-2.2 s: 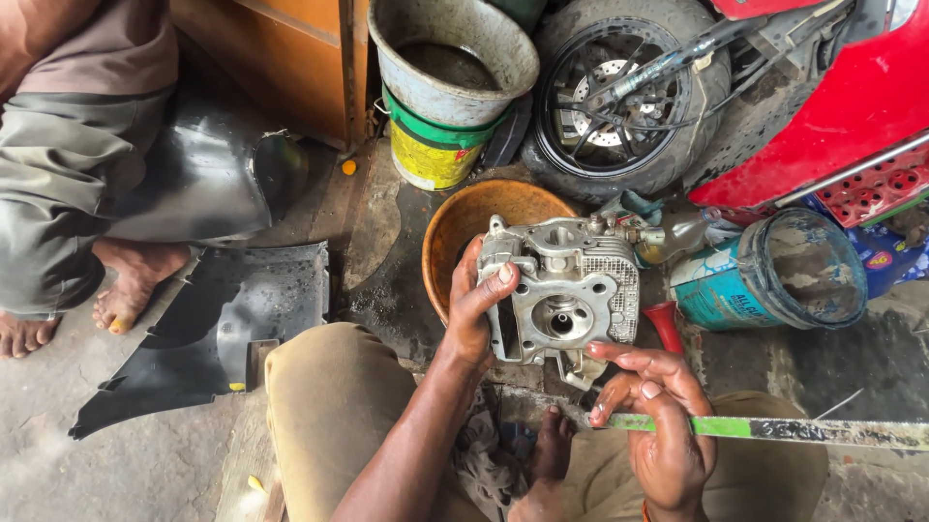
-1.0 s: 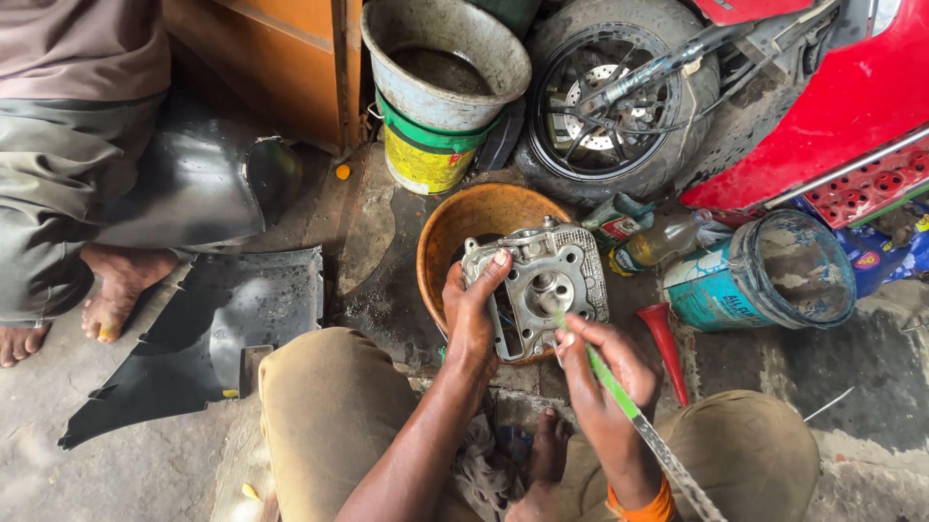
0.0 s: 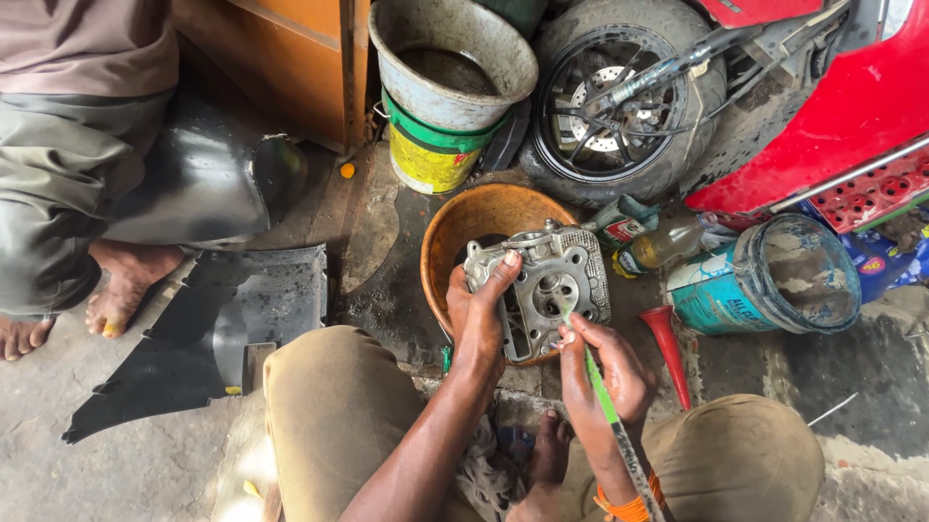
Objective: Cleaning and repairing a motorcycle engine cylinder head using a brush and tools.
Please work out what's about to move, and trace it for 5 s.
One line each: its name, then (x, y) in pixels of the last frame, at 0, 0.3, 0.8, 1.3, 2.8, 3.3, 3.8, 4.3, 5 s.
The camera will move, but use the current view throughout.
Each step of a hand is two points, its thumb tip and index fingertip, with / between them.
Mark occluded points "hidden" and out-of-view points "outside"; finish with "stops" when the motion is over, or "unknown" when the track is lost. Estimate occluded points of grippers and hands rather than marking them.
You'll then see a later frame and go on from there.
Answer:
metal engine cylinder head: (540, 290) (535, 288) (548, 294) (539, 281) (531, 277) (540, 278) (532, 264) (535, 258) (524, 266)
green hacksaw blade: (613, 418) (616, 418) (707, 380) (767, 403) hidden hidden hidden hidden hidden
left hand: (510, 260)/(496, 256) (504, 258)/(492, 256) (480, 249)/(521, 249) (453, 251)/(516, 245) (465, 256)/(504, 247) (459, 248)/(515, 241) (457, 240)/(500, 227) (460, 235)/(505, 229) (454, 245)/(508, 235)
right hand: (572, 334)/(574, 316) (569, 339)/(571, 320) (575, 362)/(571, 356) (643, 324)/(636, 319) (555, 331)/(554, 309) (521, 410)/(524, 405) (489, 323)/(497, 300) (487, 337)/(500, 299) (638, 351)/(645, 323)

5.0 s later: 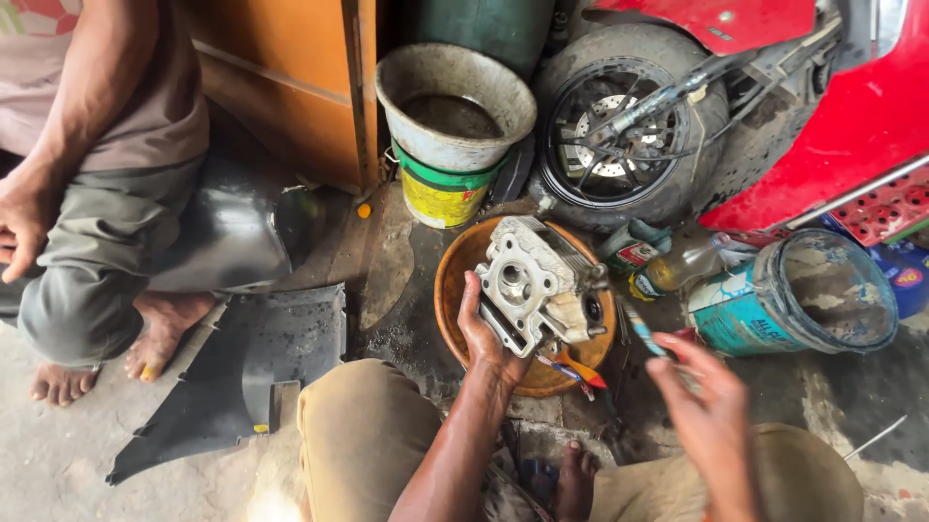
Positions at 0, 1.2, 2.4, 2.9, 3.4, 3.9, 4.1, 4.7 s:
metal engine cylinder head: (534, 287) (548, 307) (563, 317) (563, 322) (554, 307) (557, 310) (560, 319) (561, 321)
blue and white toothbrush: (646, 336) (559, 335) (567, 344) (567, 346) (567, 326) (570, 340) (571, 355) (571, 356)
left hand: (465, 271)/(516, 258) (491, 275)/(528, 271) (512, 285)/(545, 288) (510, 281)/(549, 286) (507, 278)/(544, 283) stops
right hand: (653, 365)/(659, 337) (572, 362)/(568, 353) (577, 371)/(579, 379) (581, 371)/(582, 373) (576, 339)/(575, 332) (585, 358)/(576, 351) (587, 379)/(577, 369) (589, 380)/(584, 383)

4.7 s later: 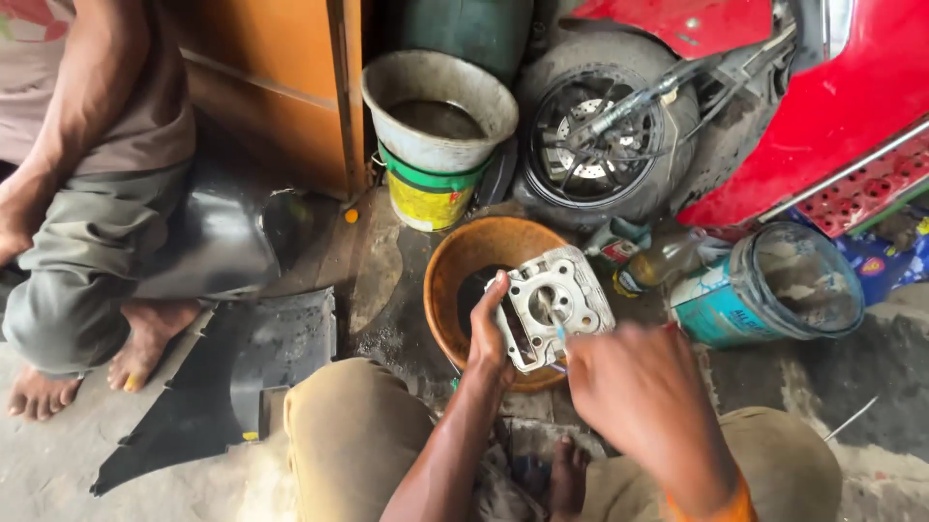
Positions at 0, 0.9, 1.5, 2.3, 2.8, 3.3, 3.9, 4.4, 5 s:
metal engine cylinder head: (552, 306) (563, 307) (560, 305) (551, 308) (549, 307) (531, 287) (541, 288) (529, 278) (528, 289)
blue and white toothbrush: (562, 335) (573, 332) (571, 324) (559, 342) (562, 345) (662, 359) (674, 356) (639, 343) (589, 334)
left hand: (498, 267)/(528, 268) (515, 269)/(538, 281) (524, 268)/(526, 287) (497, 270)/(525, 272) (497, 272)/(525, 274) (469, 265)/(506, 258) (467, 262)/(519, 254) (457, 267)/(518, 252) (464, 288)/(507, 273)
right hand: (580, 357)/(575, 360) (582, 360)/(583, 363) (570, 348)/(570, 350) (570, 377)/(565, 366) (572, 379)/(568, 368) (684, 409)/(683, 366) (691, 392)/(700, 358) (659, 376)/(669, 348) (612, 359)/(624, 340)

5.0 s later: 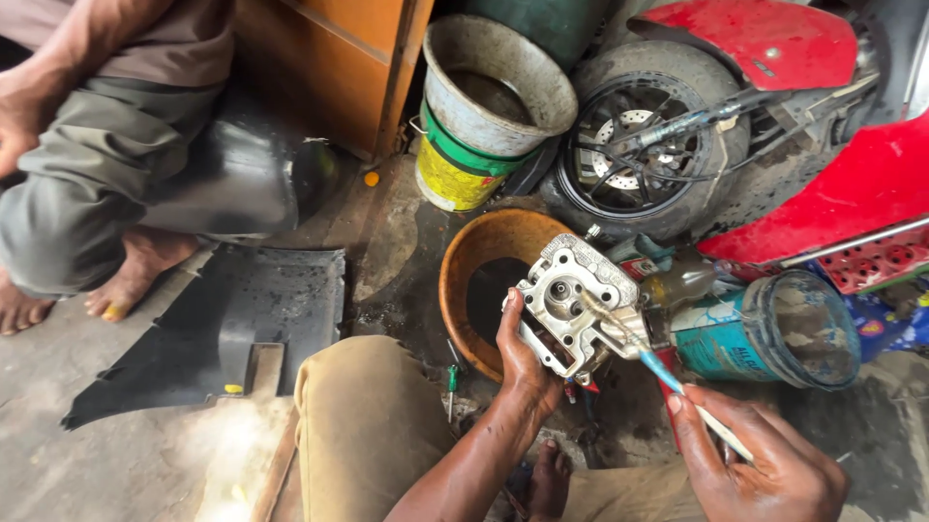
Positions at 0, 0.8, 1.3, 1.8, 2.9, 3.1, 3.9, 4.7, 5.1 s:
metal engine cylinder head: (576, 304) (589, 316) (589, 322) (582, 323) (586, 318) (584, 324) (590, 315) (591, 311) (621, 329)
blue and white toothbrush: (660, 371) (606, 355) (615, 337) (602, 318) (595, 300) (609, 319) (748, 412) (683, 402) (696, 304)
left hand: (511, 292)/(553, 284) (528, 284)/(564, 285) (538, 287)/(566, 293) (542, 290)/(562, 305) (551, 286)/(576, 297) (550, 285)/(570, 301) (535, 283)/(564, 282) (527, 281)/(571, 278) (560, 297)/(591, 284)
right hand: (682, 403)/(700, 386) (613, 395)/(615, 369) (633, 355)/(637, 363) (623, 329)/(632, 337) (614, 307)/(612, 299) (616, 340)/(621, 335) (777, 471)/(789, 441) (697, 448)/(718, 416) (661, 345)/(652, 325)

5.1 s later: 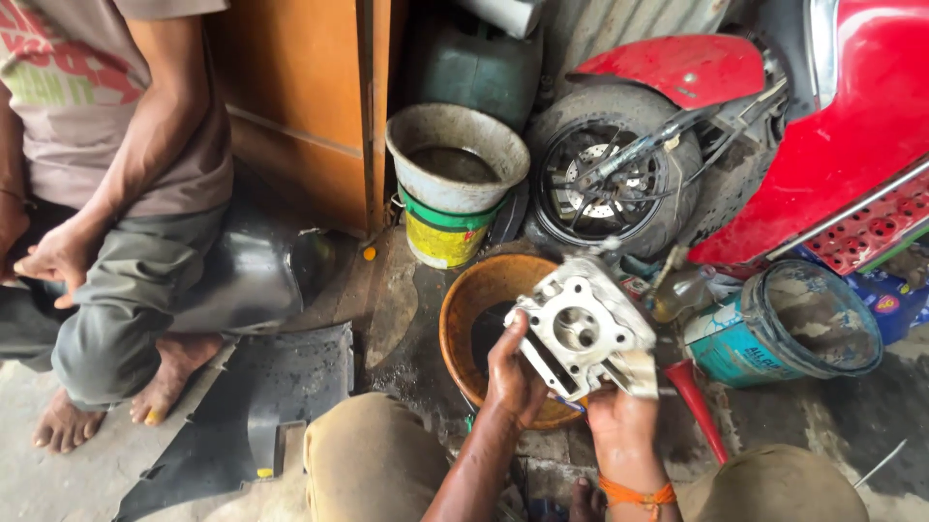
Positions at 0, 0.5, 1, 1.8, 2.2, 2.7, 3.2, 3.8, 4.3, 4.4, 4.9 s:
metal engine cylinder head: (584, 329) (551, 311) (540, 303) (520, 304) (534, 325) (533, 314) (522, 310) (522, 296) (513, 288) (513, 290) (517, 299)
blue and white toothbrush: (650, 293) (571, 207) (603, 203) (655, 383) (666, 400) (597, 407) (597, 373) (648, 412) (642, 399) (620, 400) (539, 372)
left hand: (515, 309)/(547, 293) (490, 290)/(543, 279) (482, 303)/(533, 286) (462, 307)/(512, 291) (475, 299)/(523, 286) (477, 295)/(517, 282) (483, 306)/(502, 292) (473, 292)/(505, 278) (478, 287)/(504, 268) (480, 287)/(496, 268) (497, 282)/(488, 259)
right hand: (628, 338)/(617, 321) (592, 236)/(584, 234) (619, 233)/(612, 223) (676, 411)/(683, 392) (690, 435)/(698, 412) (615, 442)/(620, 422) (623, 405)/(623, 385) (667, 451)/(667, 428) (662, 437)/(666, 407) (643, 431)/(645, 407) (551, 388)/(553, 373)

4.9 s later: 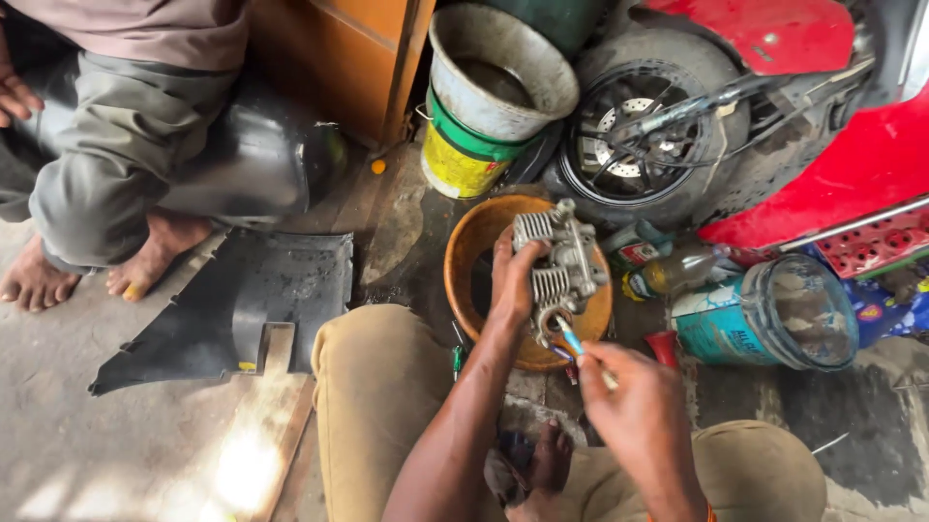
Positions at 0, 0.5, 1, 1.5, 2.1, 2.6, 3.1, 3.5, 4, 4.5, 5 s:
metal engine cylinder head: (557, 264) (611, 274) (571, 290) (551, 277) (509, 241) (593, 319) (634, 303) (613, 304) (594, 308) (589, 267) (583, 286)
blue and white toothbrush: (573, 344) (599, 374) (583, 361) (555, 360) (540, 366) hidden hidden hidden hidden hidden hidden
left hand: (544, 242)/(533, 216) (550, 238)/(554, 236) (561, 262)/(553, 266) (532, 256)/(524, 263) (467, 225)/(469, 230) (542, 259)/(563, 265) (580, 232)/(595, 253) (602, 264)/(577, 222) (582, 270)/(576, 285) (565, 241)/(558, 242) (581, 268)/(562, 260)
right hand: (584, 362)/(587, 347) (599, 404)/(608, 384) (586, 388)/(589, 369) (556, 392)/(557, 370) (539, 384)/(544, 386) (662, 309)/(617, 299) (744, 335)/(703, 289) (687, 297)/(649, 284) (658, 277)/(632, 276) (637, 291)/(624, 280) (612, 300)/(618, 279)

